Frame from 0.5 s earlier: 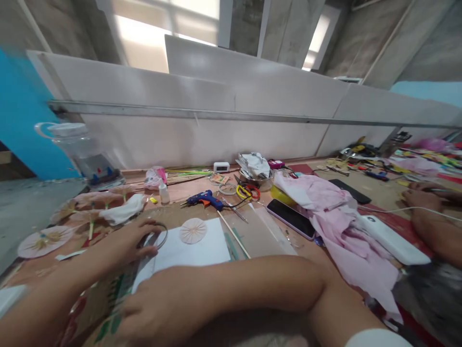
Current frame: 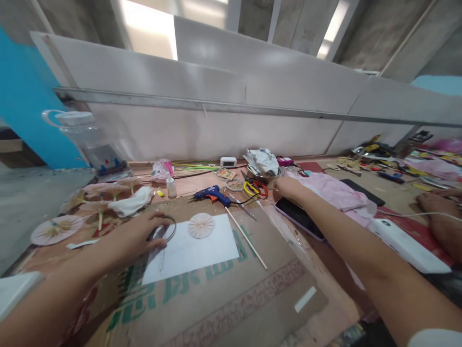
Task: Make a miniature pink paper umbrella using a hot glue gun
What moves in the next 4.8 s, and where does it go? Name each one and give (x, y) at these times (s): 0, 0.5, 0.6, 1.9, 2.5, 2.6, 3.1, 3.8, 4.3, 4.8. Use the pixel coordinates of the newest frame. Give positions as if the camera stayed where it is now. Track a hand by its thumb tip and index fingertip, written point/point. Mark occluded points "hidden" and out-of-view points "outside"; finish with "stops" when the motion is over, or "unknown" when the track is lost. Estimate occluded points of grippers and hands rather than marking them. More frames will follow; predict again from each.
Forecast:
thin wooden stick: (245, 237) (245, 237) (245, 237) (245, 237) (248, 241) (244, 239) (202, 239) (202, 210) (206, 207) (210, 212)
left hand: (166, 238)/(173, 225) (167, 239)/(174, 225) (168, 239)/(173, 224) (204, 207)/(202, 215) (193, 205)/(192, 211) (190, 202)/(190, 207) (203, 204)/(209, 205) (206, 213)/(206, 227) (203, 210)/(209, 209) (207, 212)/(209, 223)

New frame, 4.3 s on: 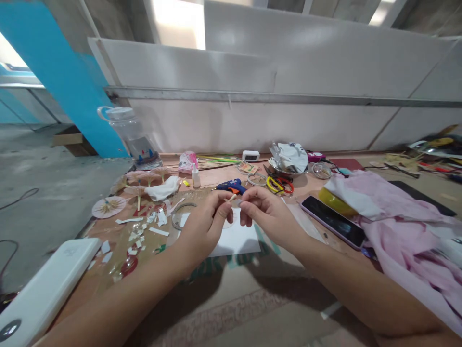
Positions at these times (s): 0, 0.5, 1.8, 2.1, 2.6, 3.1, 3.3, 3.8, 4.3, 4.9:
thin wooden stick: (231, 200) (235, 205) (238, 207) (238, 208) (239, 210) hidden hidden hidden hidden hidden
small white paper strip: (234, 198) (238, 204) (240, 206) (240, 207) (241, 209) (241, 210) (241, 210) (242, 211) stops
left hand: (229, 202)/(234, 202) (233, 205)/(234, 216) (236, 206)/(233, 208) (234, 210)/(235, 208) (237, 210)/(237, 215) (235, 213)/(236, 215) (235, 213)/(237, 214) (236, 216)/(237, 216) (236, 214)/(239, 217) (238, 220)/(242, 219)
right hand: (237, 202)/(242, 205) (236, 203)/(242, 205) (237, 207)/(236, 207) (238, 207)/(240, 207) (239, 210)/(244, 211) (239, 212)/(238, 210) (239, 212)/(241, 210) (240, 213)/(243, 213) stops

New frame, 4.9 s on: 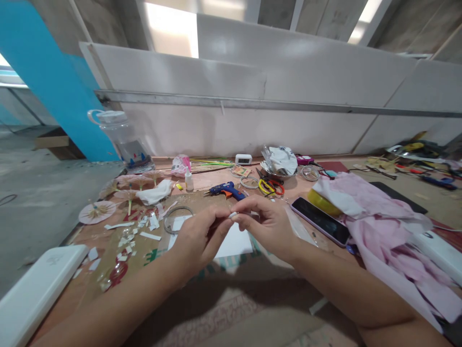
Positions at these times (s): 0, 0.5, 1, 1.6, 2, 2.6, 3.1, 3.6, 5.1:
left hand: (229, 221)/(233, 220) (224, 217)/(228, 230) (226, 220)/(231, 227) (228, 216)/(232, 221) (225, 213)/(228, 214) (226, 216)/(229, 215) (228, 215)/(227, 215) (229, 217)/(232, 218) (226, 215)/(233, 215)
right hand: (231, 216)/(231, 215) (232, 217)/(222, 217) (230, 217)/(227, 216) (230, 214)/(230, 216) (230, 213)/(231, 216) (232, 213)/(229, 212) (232, 210)/(232, 214) (232, 213)/(236, 219) (230, 210)/(229, 212)

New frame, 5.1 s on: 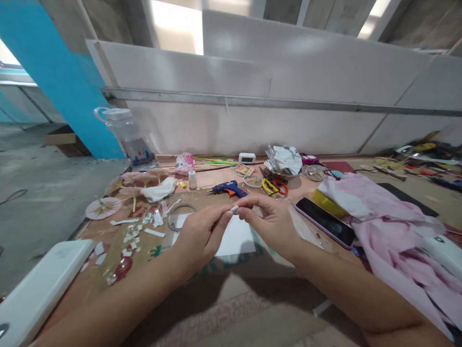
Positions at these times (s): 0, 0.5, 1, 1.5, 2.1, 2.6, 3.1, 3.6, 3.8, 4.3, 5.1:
left hand: (230, 214)/(237, 214) (228, 212)/(231, 222) (232, 216)/(238, 224) (231, 212)/(234, 215) (230, 211)/(235, 210) (231, 212)/(235, 213) (233, 212)/(233, 215) (226, 215)/(225, 220) (225, 215)/(225, 221) (225, 216)/(230, 221) (228, 220)/(229, 233)
right hand: (234, 209)/(233, 211) (238, 209)/(235, 212) (237, 210)/(235, 214) (237, 209)/(236, 214) (239, 215)/(227, 202) (235, 209)/(231, 208) (240, 209)/(228, 206) (227, 212)/(223, 211) (226, 213)/(225, 214) (230, 214)/(231, 216) (229, 217)/(227, 216)

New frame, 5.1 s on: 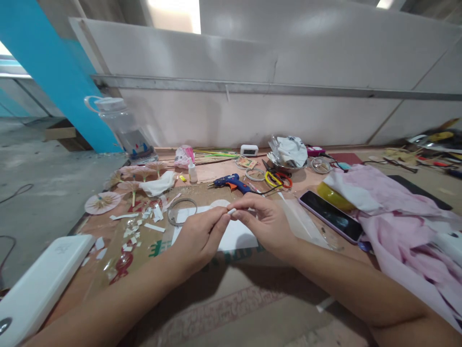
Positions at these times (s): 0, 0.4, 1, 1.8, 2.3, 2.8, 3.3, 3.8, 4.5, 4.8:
left hand: (229, 216)/(230, 229) (230, 218)/(230, 223) (230, 222)/(236, 230) (232, 220)/(233, 224) (235, 218)/(236, 226) (239, 215)/(239, 228) (232, 215)/(238, 220) (231, 213)/(237, 217) (227, 216)/(234, 221) (229, 217)/(235, 222)
right hand: (230, 212)/(228, 212) (232, 213)/(232, 215) (232, 218)/(231, 219) (233, 218)/(232, 220) (233, 218)/(231, 219) (233, 215)/(231, 217) (240, 213)/(227, 203) (238, 210)/(228, 208) (235, 209)/(225, 206) (236, 211)/(226, 211)

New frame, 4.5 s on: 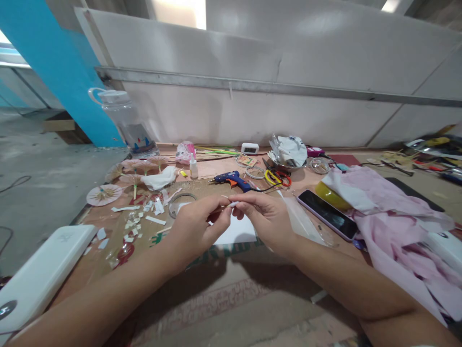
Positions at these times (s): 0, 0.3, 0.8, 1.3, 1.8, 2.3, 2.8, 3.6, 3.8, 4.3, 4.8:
thin wooden stick: hidden hidden hidden hidden (253, 207) (245, 191) (239, 195) (236, 200) (241, 209) (261, 241) (257, 233)
pink paper umbrella canopy: (223, 197) (223, 197) (223, 197) (223, 197) (223, 197) (224, 206) (224, 205) (232, 193) (238, 195) (246, 200) (243, 203)
small white paper strip: (234, 204) (236, 205) (235, 202) (238, 205) (267, 177) (242, 187) (236, 193) (232, 197) hidden hidden hidden
left hand: (228, 209)/(235, 215) (230, 210)/(235, 216) (237, 205)/(237, 213) (233, 210)/(234, 215) (226, 196)/(223, 207) (223, 211)/(223, 195) (223, 201)/(217, 202) (229, 192)/(225, 200) (231, 202)/(233, 197) (229, 206)/(236, 205) (226, 206)/(231, 206)
right hand: (236, 203)/(226, 200) (237, 204)/(227, 204) (228, 209)/(224, 200) (230, 209)/(226, 203) (267, 181)/(255, 188) (243, 188)/(242, 197) (238, 195)/(240, 198) (235, 200)/(238, 204) (238, 198)/(237, 199) (236, 197)/(239, 202) (235, 204)/(237, 205)

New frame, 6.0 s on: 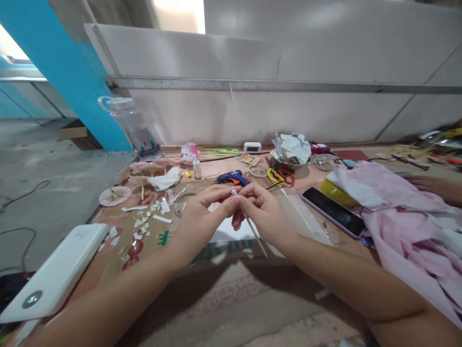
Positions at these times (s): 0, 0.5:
thin wooden stick: (250, 225) (243, 204)
left hand: (238, 198)/(242, 196) (246, 197)/(245, 205)

